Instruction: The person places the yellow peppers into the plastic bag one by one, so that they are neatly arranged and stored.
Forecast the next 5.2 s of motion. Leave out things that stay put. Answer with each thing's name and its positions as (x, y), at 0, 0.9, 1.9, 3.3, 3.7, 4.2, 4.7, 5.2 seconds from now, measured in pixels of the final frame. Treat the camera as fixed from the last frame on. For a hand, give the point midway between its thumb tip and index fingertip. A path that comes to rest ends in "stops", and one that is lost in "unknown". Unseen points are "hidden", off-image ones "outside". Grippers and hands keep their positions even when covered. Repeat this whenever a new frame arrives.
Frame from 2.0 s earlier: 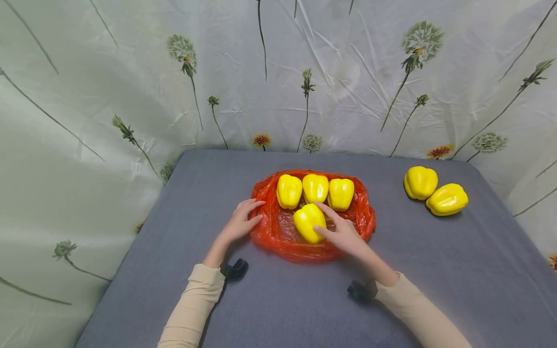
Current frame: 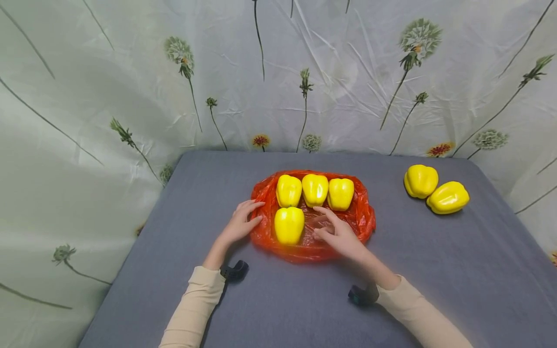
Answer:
yellow bell pepper: (420, 181) (420, 181) (420, 181) (406, 180) (408, 184) (409, 186) (409, 188) (406, 190)
right hand: (311, 220) (385, 200) (441, 167) (407, 169) (411, 175) (414, 178) (414, 180) (412, 184)

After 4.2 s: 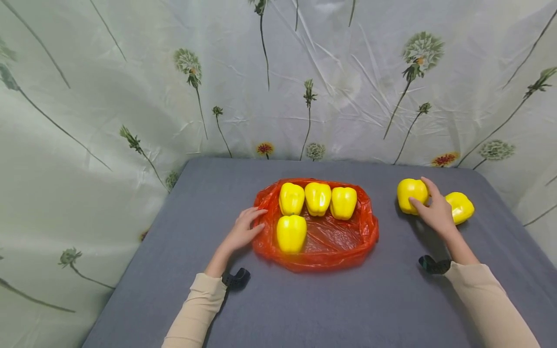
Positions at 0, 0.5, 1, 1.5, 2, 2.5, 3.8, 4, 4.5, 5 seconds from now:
yellow bell pepper: (412, 195) (411, 197) (408, 199) (404, 203) (391, 208) (376, 213) (332, 229) (328, 234) (323, 236) (322, 237)
right hand: (418, 187) (417, 189) (415, 192) (410, 197) (398, 202) (382, 209) (333, 225) (329, 229) (324, 233) (324, 233)

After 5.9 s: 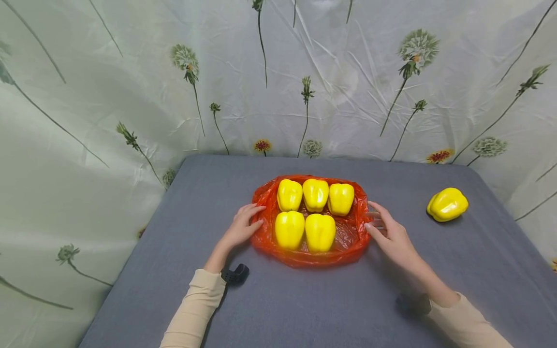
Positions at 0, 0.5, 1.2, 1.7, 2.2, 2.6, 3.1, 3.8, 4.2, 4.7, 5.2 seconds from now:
yellow bell pepper: (447, 205) (447, 205) (447, 205) (447, 205) (447, 205) (447, 204) (443, 202) (437, 203) (429, 203) (420, 203) (402, 205)
right hand: (365, 215) (401, 205) (448, 198) (475, 201) (476, 205) (468, 202) (459, 195) (447, 195) (438, 196) (428, 196) (410, 198)

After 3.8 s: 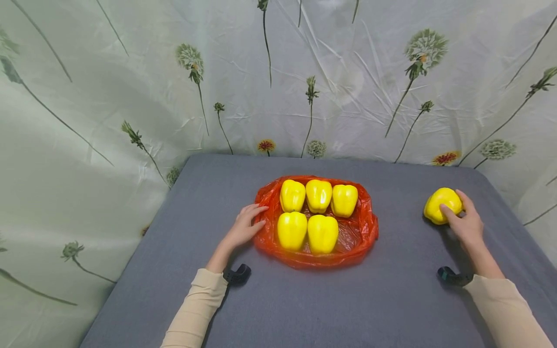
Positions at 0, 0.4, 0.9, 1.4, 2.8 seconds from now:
yellow bell pepper: (443, 206) (435, 207) (426, 206) (407, 207) (354, 231)
right hand: (453, 198) (444, 199) (433, 199) (415, 201) (355, 225)

